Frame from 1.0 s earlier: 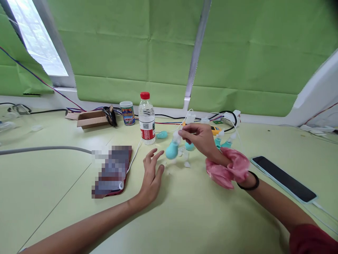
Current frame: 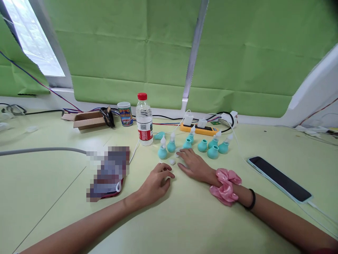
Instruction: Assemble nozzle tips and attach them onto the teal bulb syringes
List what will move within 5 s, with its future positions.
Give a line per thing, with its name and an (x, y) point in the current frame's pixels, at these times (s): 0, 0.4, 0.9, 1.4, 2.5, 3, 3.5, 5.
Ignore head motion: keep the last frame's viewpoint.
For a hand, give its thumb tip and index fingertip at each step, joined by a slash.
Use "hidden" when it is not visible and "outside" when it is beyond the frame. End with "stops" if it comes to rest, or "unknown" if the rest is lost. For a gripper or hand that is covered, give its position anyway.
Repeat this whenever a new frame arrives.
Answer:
clear plastic nozzle tube: hidden hidden (180, 172) (177, 174) (175, 175) (175, 175) (174, 173) (171, 175)
left hand: (167, 179)/(176, 178) (165, 174)/(170, 170) (166, 173)/(171, 173) (168, 174)/(171, 170) (172, 176)/(176, 174) (169, 175)/(175, 173) (169, 174)/(175, 167) (175, 179)/(173, 174)
right hand: (180, 164)/(177, 154) (182, 172)/(175, 169) (180, 175)/(178, 174) (179, 177)/(172, 172) (176, 180)/(171, 174) (175, 179)/(171, 173) (176, 178)/(173, 169) (190, 148)/(192, 134)

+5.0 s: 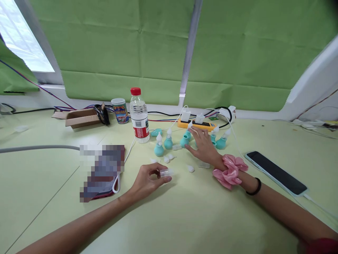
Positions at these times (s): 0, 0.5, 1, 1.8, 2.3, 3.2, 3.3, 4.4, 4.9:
teal bulb syringe: (184, 142) (185, 144) (175, 172) (182, 177) (184, 184) (190, 167) (189, 168) (187, 176) (187, 161)
clear plastic nozzle tube: (166, 173) (165, 170) (163, 168) (168, 177) (172, 186) (178, 166) (175, 168) (175, 176) (175, 158)
white nozzle tip: (153, 161) (153, 161) (153, 161) (153, 161) (153, 161) (163, 166) (167, 169) (168, 176) (169, 155)
left hand: (171, 178)/(168, 172) (169, 174)/(166, 168) (166, 172)/(165, 165) (173, 182)/(173, 176) (175, 192)/(180, 185) (165, 169)/(167, 163) (169, 172)/(172, 165) (171, 178)/(176, 174) (165, 168)/(170, 154)
right hand: (187, 145)/(188, 131) (188, 144)/(191, 142) (173, 176)/(169, 171) (178, 181)/(176, 179) (180, 202)/(181, 196) (182, 173)/(182, 168) (181, 173)/(181, 167) (180, 181)/(181, 177) (178, 165)/(177, 161)

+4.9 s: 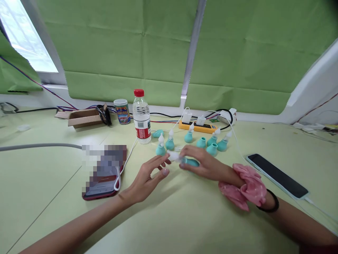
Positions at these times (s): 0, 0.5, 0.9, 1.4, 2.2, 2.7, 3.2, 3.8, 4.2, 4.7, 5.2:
teal bulb syringe: (190, 162) (180, 140) stops
clear plastic nozzle tube: (178, 159) (182, 134) stops
clear plastic nozzle tube: (180, 149) (180, 149) (180, 149) (181, 155) (182, 169) (178, 174) stops
white nozzle tip: (173, 156) (184, 130) stops
white nozzle tip: (173, 157) (173, 157) (173, 157) (171, 165) (172, 174) hidden hidden hidden hidden hidden hidden
left hand: (168, 169)/(172, 155) (163, 177)/(174, 168) (162, 171)/(169, 169) (163, 171)/(168, 171) (165, 172)/(171, 171) (166, 174)/(166, 175) (168, 172)/(173, 170) (169, 173)/(175, 169) stops
right hand: (181, 165)/(180, 161) (181, 136)/(182, 135) (186, 138)/(186, 135) (175, 168)/(170, 164) (180, 173)/(179, 171) (176, 179)/(171, 172) (174, 179)/(172, 170) stops

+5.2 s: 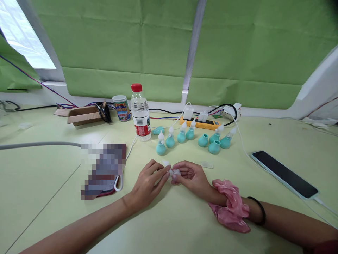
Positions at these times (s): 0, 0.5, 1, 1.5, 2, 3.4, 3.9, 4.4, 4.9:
teal bulb syringe: (203, 141) (203, 141) (203, 141) (203, 141) (203, 141) (176, 178) (185, 177) (185, 181) (186, 184)
clear plastic nozzle tube: (176, 174) (176, 174) (175, 174) (169, 181) (170, 179) (163, 169) (169, 174) (170, 179) (173, 188)
left hand: (167, 175)/(173, 167) (165, 177)/(174, 172) (167, 176)/(172, 166) (174, 189)/(174, 190) (172, 181)/(174, 185) (167, 168)/(169, 172) (172, 174)/(172, 179) (175, 184)/(175, 183) (177, 196)/(181, 183)
right hand: (173, 177)/(173, 171) (172, 177)/(173, 171) (173, 179)/(170, 171) (173, 189)/(166, 179) (172, 190)/(167, 172) (175, 185)/(172, 178) (179, 180)/(180, 177) (182, 181)/(182, 181) (185, 200)/(182, 194)

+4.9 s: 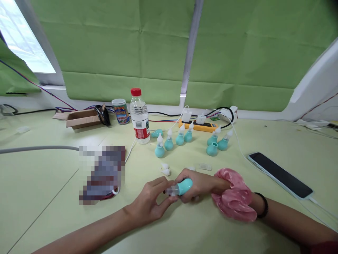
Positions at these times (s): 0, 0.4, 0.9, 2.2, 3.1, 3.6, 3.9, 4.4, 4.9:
teal bulb syringe: (185, 186) (186, 189) (151, 181) (156, 183) (158, 188) (157, 185) (157, 185) (190, 147) (190, 146)
clear plastic nozzle tube: (172, 190) (168, 183) (149, 163) (167, 174) (168, 180) (168, 178) (168, 177) (193, 140) (193, 139)
white nozzle tip: (166, 172) (166, 172) (165, 171) (176, 170) (171, 175) (171, 173) (173, 172) (194, 135) (195, 134)
left hand: (176, 198)/(180, 185) (176, 190)/(177, 179) (155, 162)/(158, 166) (169, 182)/(168, 174) (169, 184)/(170, 175) (171, 183)/(169, 173) (169, 181)/(170, 168) (170, 188)/(176, 172) (173, 191)/(177, 173)
right hand: (184, 202)/(181, 196) (174, 181)/(172, 189) (171, 180)/(164, 171) (178, 174)/(173, 168) (174, 173)/(172, 179) (174, 169)/(174, 178) (175, 167)/(177, 173) (192, 137)/(191, 138) (192, 138)/(193, 132)

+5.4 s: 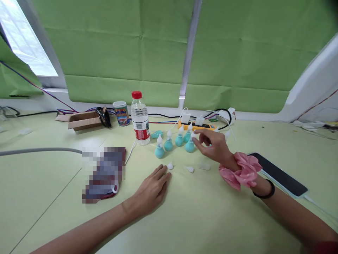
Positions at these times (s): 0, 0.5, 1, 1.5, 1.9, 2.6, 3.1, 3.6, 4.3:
clear plastic nozzle tube: (204, 167) (203, 166) (202, 166) (197, 163) (193, 161) (198, 160) (202, 159) stops
white nozzle tip: (191, 169) (191, 169) (191, 169) (179, 170) (176, 166) hidden hidden hidden hidden
left hand: (166, 183)/(174, 177) (160, 177)/(168, 177) (160, 176)/(167, 178) (185, 188)/(188, 193) (217, 195)/(224, 197) (196, 165)/(199, 167) (196, 160)/(200, 162) (195, 159)/(197, 160) (194, 158)/(196, 153)
right hand: (194, 139)/(194, 134) (179, 176)/(170, 158) (205, 167)/(198, 165) (192, 163)/(185, 167) (196, 164)/(187, 163) (189, 154)/(187, 158) (195, 150)/(194, 155) (196, 155)/(194, 157) (196, 155)/(193, 155)

